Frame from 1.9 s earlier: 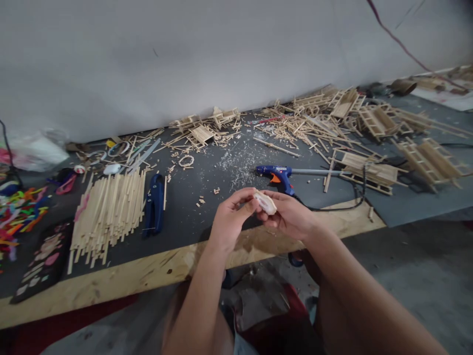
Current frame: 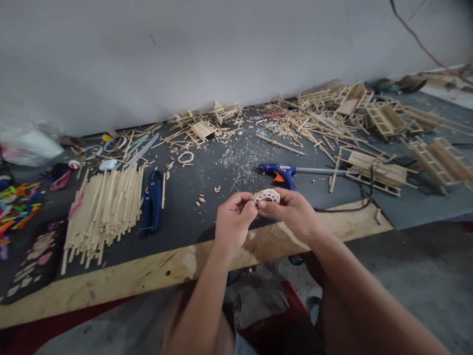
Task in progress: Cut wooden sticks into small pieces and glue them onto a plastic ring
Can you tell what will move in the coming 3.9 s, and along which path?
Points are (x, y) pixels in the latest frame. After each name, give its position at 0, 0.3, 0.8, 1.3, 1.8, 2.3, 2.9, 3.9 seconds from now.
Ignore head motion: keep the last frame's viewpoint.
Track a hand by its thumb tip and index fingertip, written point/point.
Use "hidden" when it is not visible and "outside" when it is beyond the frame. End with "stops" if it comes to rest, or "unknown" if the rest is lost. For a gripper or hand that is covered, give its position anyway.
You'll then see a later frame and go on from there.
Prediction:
white plastic ring with wooden pieces: (267, 198) (269, 197) (267, 208) (266, 208) (260, 199) (256, 195) (257, 199) (258, 201)
left hand: (254, 203)/(258, 204) (255, 203)/(258, 202) (255, 217)/(259, 216) (254, 217)/(259, 215) (253, 203)/(253, 203) (252, 197)/(254, 199) (253, 201)/(254, 202) (254, 200)/(255, 204)
right hand: (259, 205)/(257, 205) (261, 204)/(258, 203) (260, 215)/(262, 216) (259, 216)/(260, 216) (263, 203)/(261, 198) (266, 198)/(265, 196) (268, 200)/(267, 201) (267, 201)/(266, 204)

